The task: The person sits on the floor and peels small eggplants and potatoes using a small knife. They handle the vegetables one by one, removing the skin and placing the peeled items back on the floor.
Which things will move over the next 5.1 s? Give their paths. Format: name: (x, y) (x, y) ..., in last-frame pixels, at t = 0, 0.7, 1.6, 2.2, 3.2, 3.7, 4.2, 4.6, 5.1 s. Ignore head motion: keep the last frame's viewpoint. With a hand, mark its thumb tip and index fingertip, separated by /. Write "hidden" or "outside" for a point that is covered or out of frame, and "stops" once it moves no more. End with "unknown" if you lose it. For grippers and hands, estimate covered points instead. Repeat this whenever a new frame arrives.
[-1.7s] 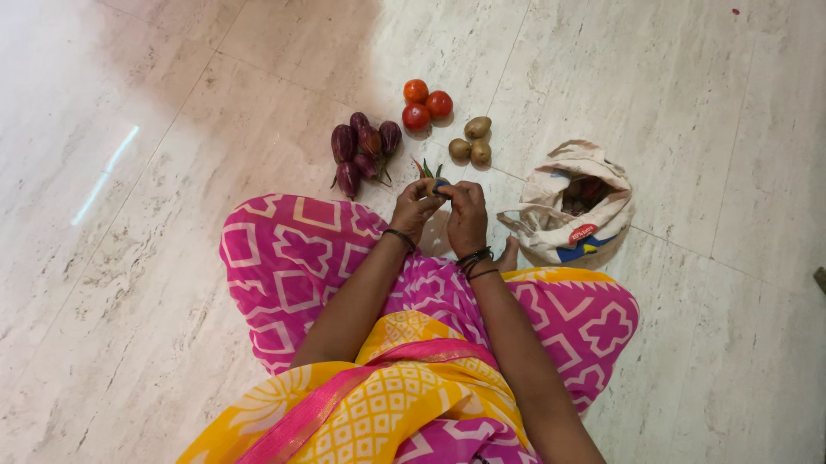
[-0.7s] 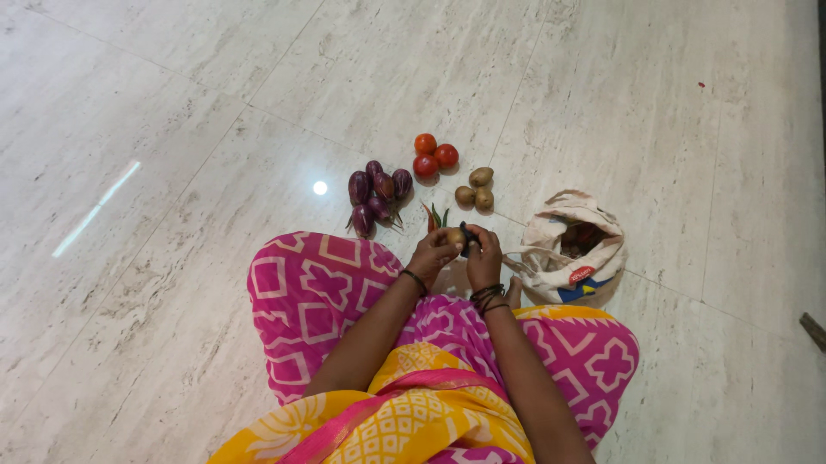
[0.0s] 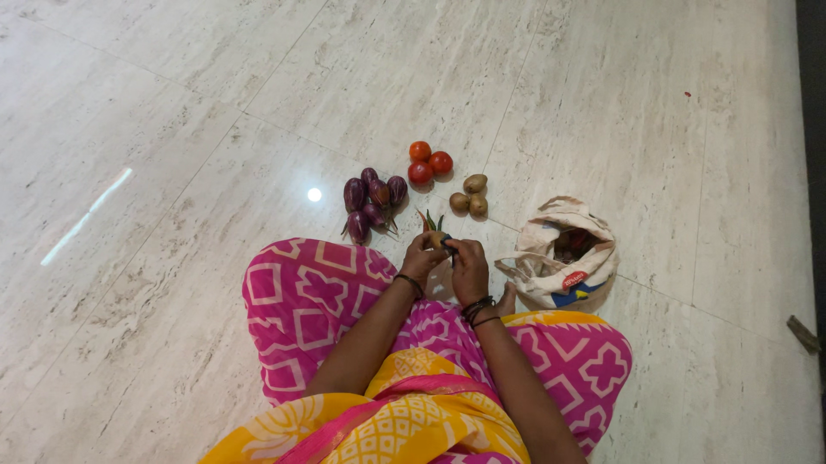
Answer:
small brown potato: (438, 241) (435, 243) (445, 254) (444, 250) (439, 255) (436, 257) (445, 257) (442, 264) (438, 260)
left hand: (445, 251)/(440, 234) (442, 258)/(436, 232) (448, 268)/(445, 246) (446, 263)/(444, 244) (444, 247)/(442, 263) (430, 245)/(437, 264) (451, 269)/(452, 249) (449, 284)/(447, 250) (447, 278)/(436, 246)

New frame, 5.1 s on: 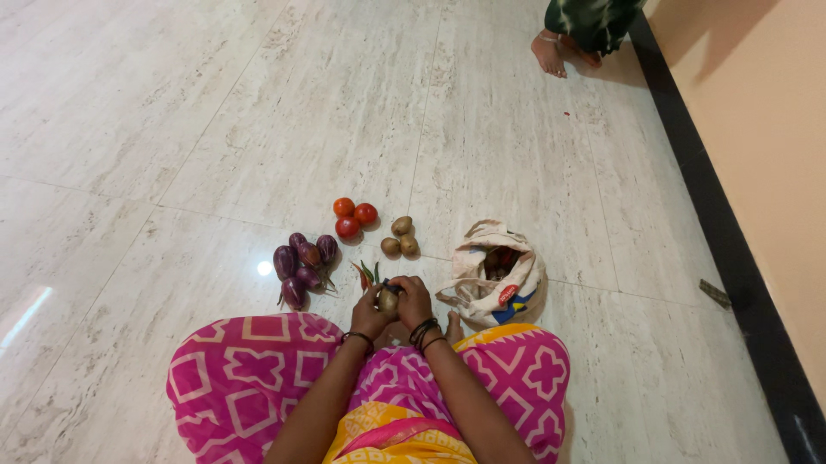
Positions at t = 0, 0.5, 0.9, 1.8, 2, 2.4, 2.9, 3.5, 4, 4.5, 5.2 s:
small brown potato: (387, 299) (385, 296) (376, 297) (373, 291) (373, 292) (371, 292) (369, 288) (376, 287) (377, 286) (380, 287) (389, 299)
small blue cloth: (391, 286) (387, 286) (383, 289) (384, 289) (383, 294) (377, 299) (387, 291) (386, 284) (389, 283) (393, 282) (396, 286)
left hand: (399, 314)/(383, 286) (396, 310)/(376, 283) (387, 306)/(373, 279) (385, 300)/(369, 278) (387, 303)/(371, 277) (385, 304)/(369, 280) (382, 294)/(367, 281) (380, 283)/(384, 282) (385, 291)/(384, 280) (387, 292)/(382, 279) (394, 306)/(385, 293)
right hand: (402, 291)/(391, 284) (399, 293)/(387, 286) (395, 291)/(383, 286) (395, 293)/(384, 285) (394, 293)/(383, 289) (389, 299)/(378, 295) (397, 294)/(386, 284) (398, 291)/(390, 278) (399, 289)/(391, 277) (402, 289)/(395, 277) (405, 291)/(398, 281)

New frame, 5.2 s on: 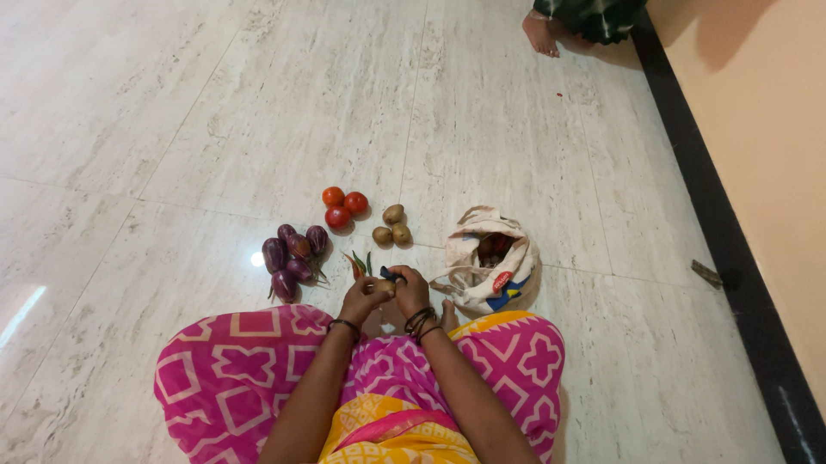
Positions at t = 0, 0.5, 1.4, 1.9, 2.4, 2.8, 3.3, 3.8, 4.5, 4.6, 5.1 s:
small brown potato: (383, 287) (376, 271) (391, 220) (404, 228) (403, 226) stops
small blue cloth: (390, 275) (398, 279) (510, 259) hidden hidden hidden hidden (486, 291) (416, 265) (398, 274) (402, 276)
red tomato: hidden hidden hidden hidden hidden hidden hidden (478, 270) (398, 295) (396, 298) (389, 294)
left hand: (389, 294)/(380, 281) (389, 280)/(371, 263) (391, 237)/(382, 210) (404, 245)/(401, 224) (430, 264)/(429, 229) (429, 270)/(422, 242) (449, 288)/(448, 255) (413, 304)/(413, 288) (385, 284)/(397, 284) (382, 284)/(395, 286) (380, 284)/(385, 282)
right hand: (399, 279)/(392, 269) (399, 277)/(397, 266) (513, 255)/(504, 248) (498, 257)/(500, 247) (493, 261)/(495, 250) (491, 269)/(491, 261) (490, 264)/(491, 255) (481, 284)/(473, 260) (428, 272)/(419, 260) (411, 284)/(402, 274) (401, 287)/(403, 281)

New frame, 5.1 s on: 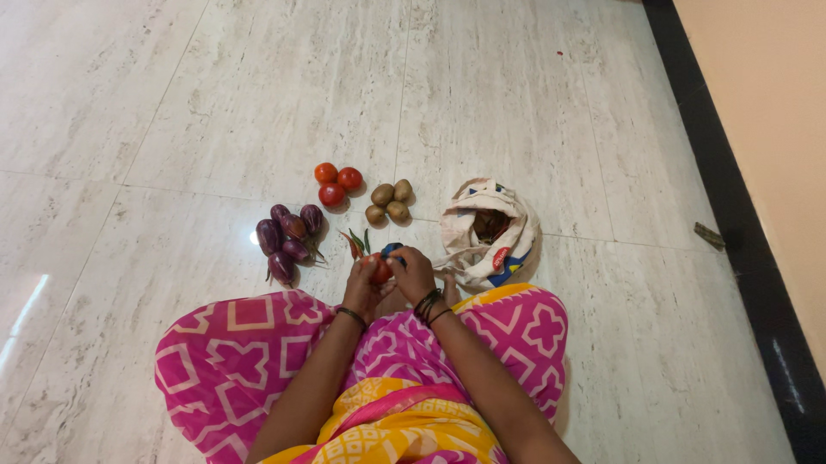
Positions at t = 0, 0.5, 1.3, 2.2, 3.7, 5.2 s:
left hand: (370, 260)/(375, 258) (363, 253)/(370, 257) (367, 257)/(374, 267) (373, 260)/(379, 273) (372, 266)/(370, 259) (387, 268)/(381, 267)

